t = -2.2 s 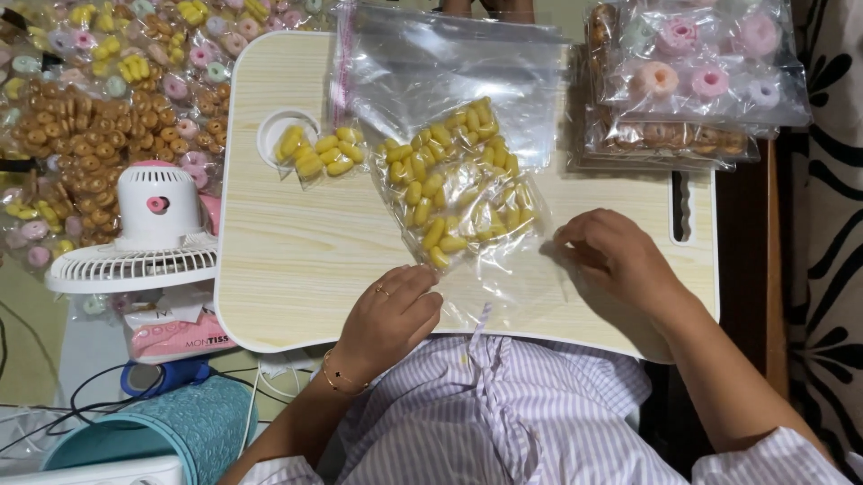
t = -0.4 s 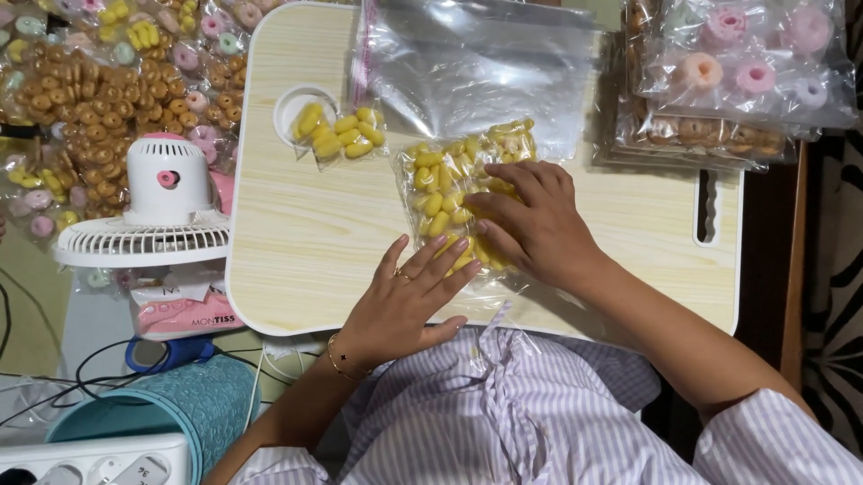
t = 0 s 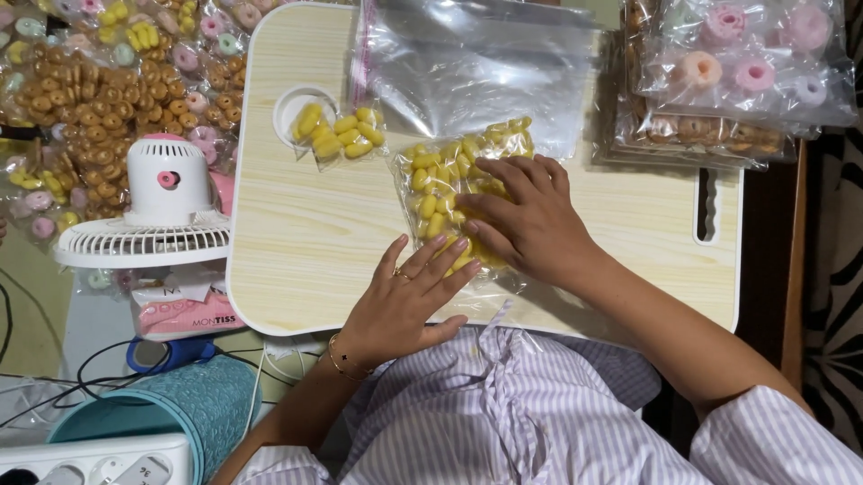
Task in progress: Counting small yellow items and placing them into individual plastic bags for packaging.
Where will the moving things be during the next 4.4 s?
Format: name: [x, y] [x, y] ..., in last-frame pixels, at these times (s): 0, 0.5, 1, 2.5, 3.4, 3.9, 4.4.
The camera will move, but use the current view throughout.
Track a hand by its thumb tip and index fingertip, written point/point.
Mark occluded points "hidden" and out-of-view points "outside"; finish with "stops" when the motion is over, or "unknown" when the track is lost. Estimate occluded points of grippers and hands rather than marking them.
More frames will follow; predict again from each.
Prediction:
large clear bag filled with yellow items: [467, 202] [476, 206] [477, 206] [461, 211] [479, 183] [531, 175] [516, 209]
left hand: [465, 320]/[480, 266] [460, 305]/[453, 303] [449, 317]/[449, 301] [418, 277]/[415, 281] [444, 281]/[420, 235] [490, 247]/[496, 205] [461, 270]/[425, 198]
right hand: [469, 223]/[461, 200] [607, 251]/[609, 254] [568, 302]/[566, 290] [519, 281]/[524, 263] [504, 237]/[527, 192] [588, 225]/[549, 194] [585, 295]/[567, 211]

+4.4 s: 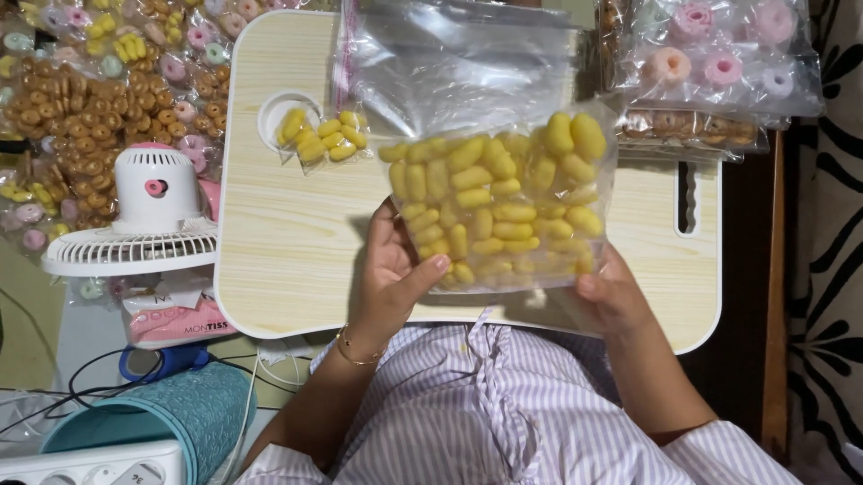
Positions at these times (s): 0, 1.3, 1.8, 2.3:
large clear bag filled with yellow items: [496, 205] [758, 21] [763, 55] [747, 58]
left hand: [443, 265]/[407, 196] outside outside [690, 6]/outside

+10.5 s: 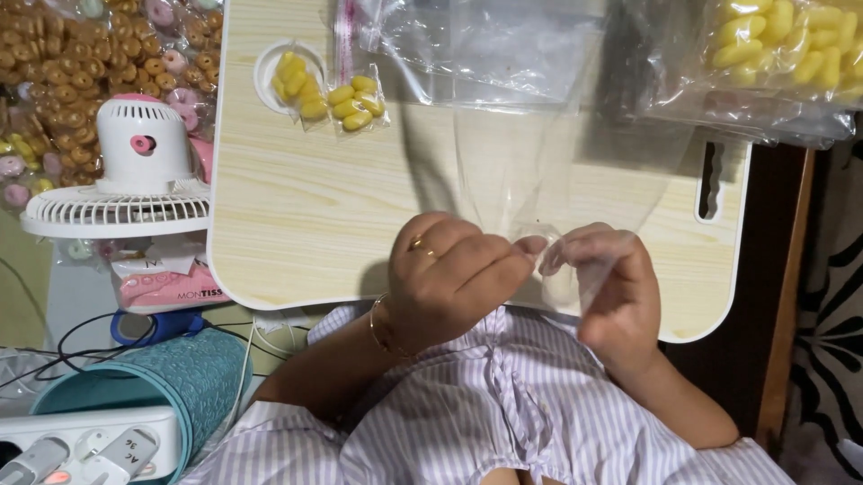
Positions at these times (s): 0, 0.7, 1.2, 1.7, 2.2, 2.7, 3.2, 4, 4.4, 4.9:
clear plastic packaging bag: [553, 182] [528, 148] [523, 146] [520, 145] [522, 140] [521, 134] [511, 139] stops
small packet of yellow items: [311, 105] [311, 105] [311, 105] [311, 105] [311, 105] [311, 105] [311, 105] [286, 93] [298, 85] hidden
left hand: [533, 237]/[524, 264] [485, 238]/[485, 209] [486, 221]/[484, 215] [486, 227]/[494, 222] [486, 244]/[509, 221] [509, 259]/[525, 253] [315, 119]/[304, 60] [259, 77]/[254, 65] [271, 83]/[269, 94] [399, 196]/[393, 152]
right hand: [583, 347]/[570, 255] [593, 224]/[604, 193] [588, 224]/[611, 186] [595, 226]/[601, 205] [524, 259]/[508, 213] [512, 262]/[530, 196] [527, 304]/[508, 288] [527, 293]/[511, 278] [537, 277]/[523, 263] [714, 194]/[733, 113]

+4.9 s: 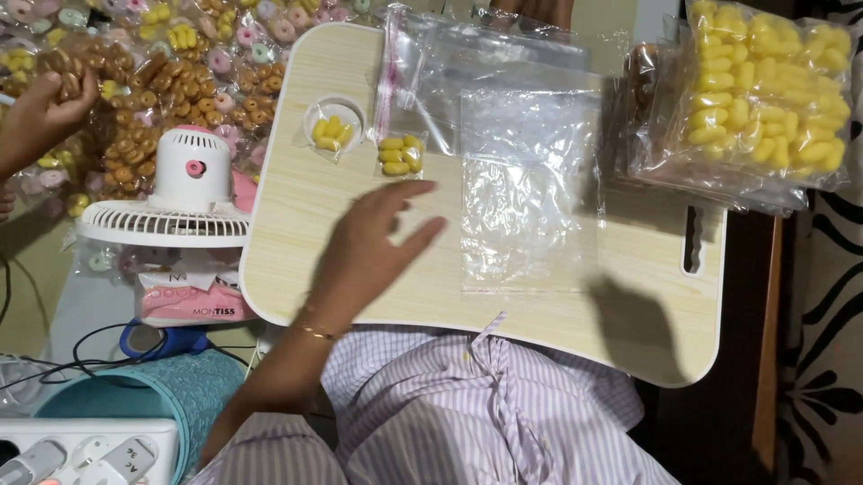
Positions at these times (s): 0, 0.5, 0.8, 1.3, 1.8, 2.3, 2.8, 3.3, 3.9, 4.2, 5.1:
small packet of yellow items: [401, 156] [401, 156] [401, 156] [401, 156] [399, 155] [553, 274] [625, 275] [622, 285] [639, 277] [614, 270] [558, 294]
left hand: [436, 224]/[431, 187] [197, 201]/[189, 182] [243, 226]/[243, 209] [418, 245]/[422, 228] [411, 183]/[400, 141] [540, 308]/[555, 267] [522, 311]/[532, 274] [520, 300]/[525, 278] [520, 263]/[517, 264] [531, 281]/[521, 263] [526, 258]/[521, 255]
right hand: [703, 245]/[716, 178] [254, 60]/[252, 80] [376, 297]/[333, 260] [684, 325]/[675, 289] [666, 312]/[660, 293] [576, 301]/[569, 270] [649, 290]/[652, 272] [618, 278]/[637, 246] [658, 294]/[655, 275] [608, 298]/[622, 267] [570, 317]/[565, 294]

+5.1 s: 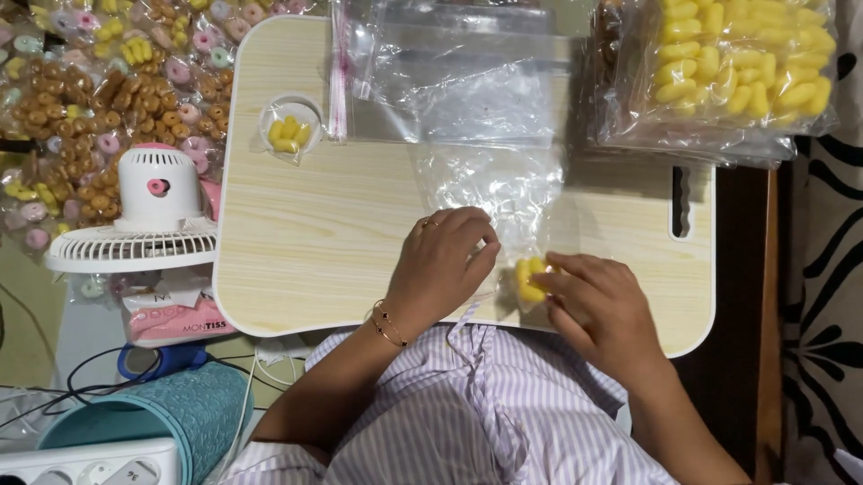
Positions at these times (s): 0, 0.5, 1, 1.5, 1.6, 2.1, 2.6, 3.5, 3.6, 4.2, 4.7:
clear plastic packaging bag: [488, 175] [482, 183] [492, 200] [496, 217] [497, 218] [498, 225] [499, 235] [522, 253] stops
small packet of yellow items: [533, 279] [509, 230] [511, 233] [513, 235] [509, 231] [483, 210] [471, 167] [466, 185] [461, 179] [459, 174] [460, 170]
left hand: [493, 246]/[491, 242] [508, 257]/[500, 256] [526, 288]/[518, 279] [460, 246]/[452, 206] [456, 244]/[447, 202] [454, 239]/[443, 198] [455, 252]/[441, 204] [463, 257]/[436, 200] stops
right hand: [548, 301]/[540, 278] [510, 284]/[506, 260] [500, 286]/[495, 249] [522, 295]/[507, 258] [516, 291]/[502, 251] [489, 273]/[486, 223] [469, 238]/[471, 186] [475, 264]/[467, 211] [469, 260]/[462, 200] [467, 250]/[461, 202] [474, 253]/[469, 200]

